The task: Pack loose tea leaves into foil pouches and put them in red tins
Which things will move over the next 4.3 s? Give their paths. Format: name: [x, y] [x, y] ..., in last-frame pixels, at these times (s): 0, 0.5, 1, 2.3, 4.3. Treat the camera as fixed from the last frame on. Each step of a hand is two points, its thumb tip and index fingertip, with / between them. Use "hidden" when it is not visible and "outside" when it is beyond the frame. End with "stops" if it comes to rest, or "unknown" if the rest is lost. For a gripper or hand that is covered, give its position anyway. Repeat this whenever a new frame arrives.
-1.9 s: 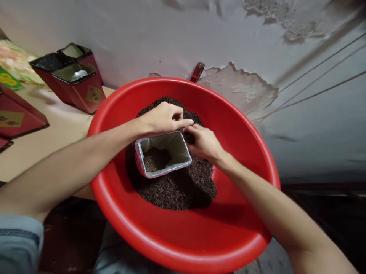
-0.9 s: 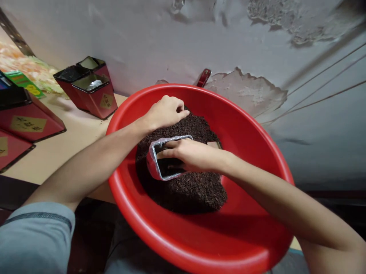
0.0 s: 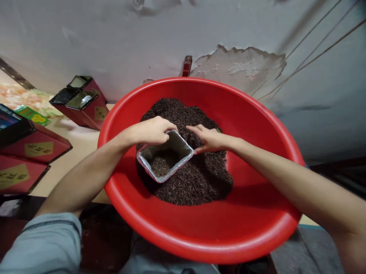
red tea tin with foil liner: [165, 158] [166, 160] [175, 154] [176, 158] [176, 161]
left hand: [166, 137]/[175, 137] [171, 139]/[163, 141] [173, 132]/[177, 131] [174, 135]/[180, 134] [176, 141]/[175, 141]
right hand: [194, 152]/[186, 127] [189, 171]/[185, 152] [191, 137]/[192, 130] [177, 141]/[176, 134] [181, 145]/[165, 151]

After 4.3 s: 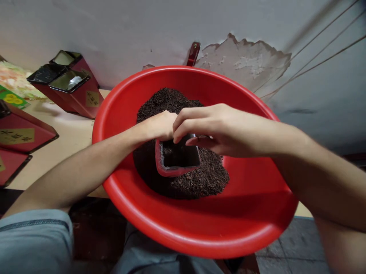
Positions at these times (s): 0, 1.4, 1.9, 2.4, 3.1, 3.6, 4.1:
left hand: [180, 135]/[178, 135] [171, 132]/[181, 128] [170, 136]/[176, 135] [171, 131]/[178, 133] [169, 130]/[178, 130] [173, 133]/[177, 131] unknown
right hand: [193, 141]/[175, 146] [198, 116]/[189, 101] [182, 137]/[167, 126] [187, 108]/[182, 101] [194, 129]/[190, 126] [187, 130]/[177, 126] [181, 146]/[170, 145]

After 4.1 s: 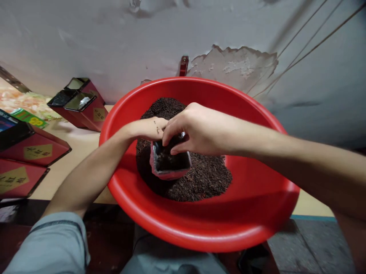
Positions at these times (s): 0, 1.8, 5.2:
red tea tin with foil liner: hidden [171, 156] [163, 156]
right hand: [173, 148]/[162, 147] [196, 154]/[192, 140] [170, 130]/[159, 125]

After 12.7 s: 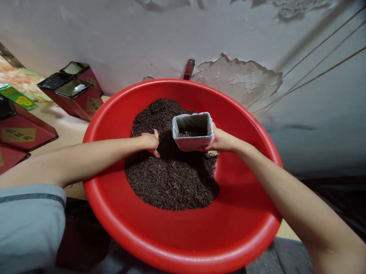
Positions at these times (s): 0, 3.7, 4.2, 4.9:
red tea tin with foil liner: [193, 132] hidden hidden [180, 133]
left hand: [159, 157]/[154, 132] [155, 145]/[156, 121] [159, 140]/[165, 125] [176, 122]/[190, 114]

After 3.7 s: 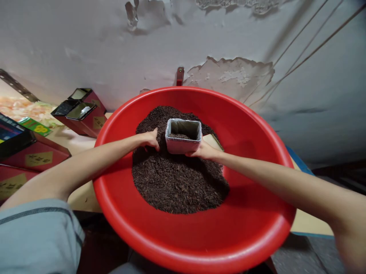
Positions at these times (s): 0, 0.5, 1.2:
left hand: [160, 152]/[158, 129] [163, 146]/[166, 131] [175, 127]/[187, 118]

